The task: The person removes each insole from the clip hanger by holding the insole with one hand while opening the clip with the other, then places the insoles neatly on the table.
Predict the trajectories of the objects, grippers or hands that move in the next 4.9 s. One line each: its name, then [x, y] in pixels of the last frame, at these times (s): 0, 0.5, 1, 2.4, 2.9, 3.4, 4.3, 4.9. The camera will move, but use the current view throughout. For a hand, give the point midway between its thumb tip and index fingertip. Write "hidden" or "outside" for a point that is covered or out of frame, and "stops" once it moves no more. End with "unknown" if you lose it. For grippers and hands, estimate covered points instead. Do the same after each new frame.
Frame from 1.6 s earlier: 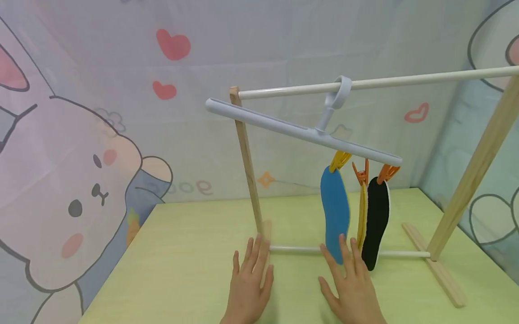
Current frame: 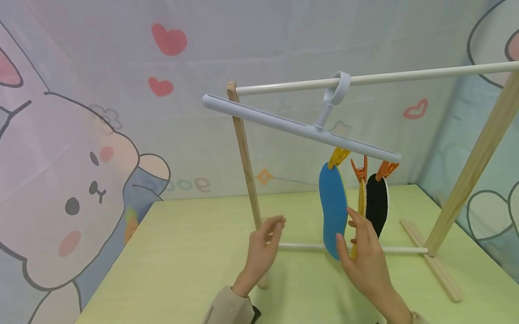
blue insole: [333, 209] [333, 209] [333, 209] [333, 209] [333, 219] [332, 221] [327, 227] [328, 236]
white clip hanger: [315, 133] [315, 133] [315, 133] [316, 134] [322, 138] stops
left hand: [280, 218] [293, 219] [305, 219] [320, 223] [323, 226] [319, 230] [314, 234] [314, 241]
right hand: [335, 220] [338, 207] [336, 192] [330, 155] stops

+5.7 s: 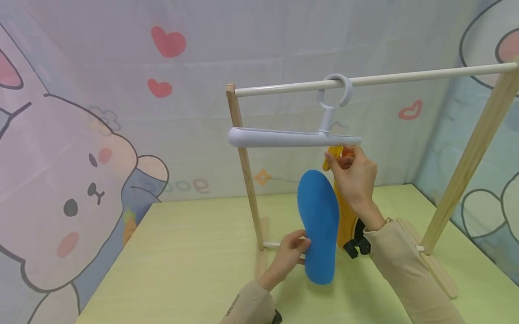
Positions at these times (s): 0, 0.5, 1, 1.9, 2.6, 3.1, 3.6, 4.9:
blue insole: [320, 227] [313, 231] [302, 235] [276, 215] [256, 210] [234, 204] [211, 202] [215, 236]
left hand: [307, 236] [300, 232] [291, 232] [265, 221] [251, 216] [229, 210] [208, 207] [208, 227]
right hand: [329, 153] [329, 153] [332, 156] [338, 164] [355, 169] [364, 173] [364, 179] [359, 193]

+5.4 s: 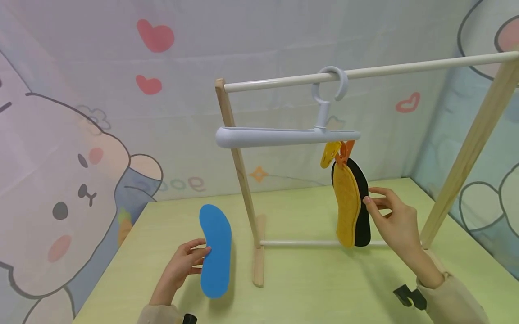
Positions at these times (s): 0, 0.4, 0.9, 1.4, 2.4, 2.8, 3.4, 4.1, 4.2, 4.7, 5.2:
blue insole: [217, 251] [221, 260] [221, 268] [224, 271] [218, 273] stops
left hand: [211, 238] [215, 246] [216, 254] [215, 258] [208, 258] [208, 258] [208, 250] [225, 237] [229, 235] [244, 231] [263, 228]

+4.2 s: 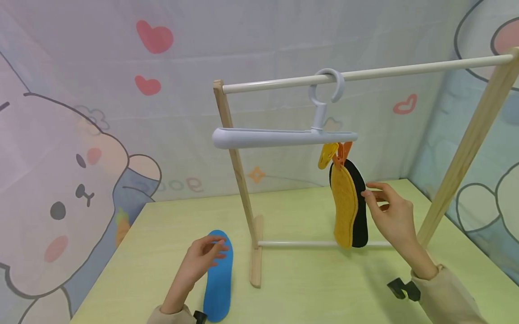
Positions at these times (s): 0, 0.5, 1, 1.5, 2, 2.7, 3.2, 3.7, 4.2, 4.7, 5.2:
left hand: [226, 236] [242, 232] [261, 229] [279, 224] [292, 217] [311, 220] [318, 219] [323, 215] [328, 214] stops
right hand: [358, 187] [356, 187] [354, 187] [350, 183] [346, 178] [342, 168] [336, 163] [334, 160] [330, 157] stops

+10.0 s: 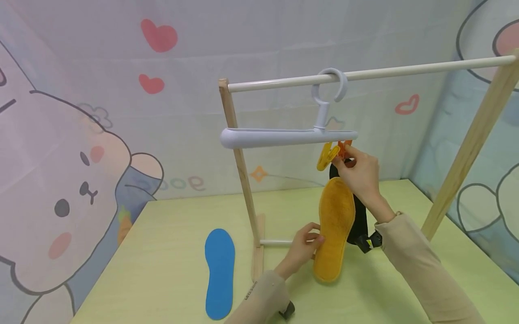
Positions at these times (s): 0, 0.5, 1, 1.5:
yellow fleece insole: [334, 229] [332, 229] [326, 227] [316, 226]
left hand: [319, 230] [318, 229] [312, 227] [304, 227]

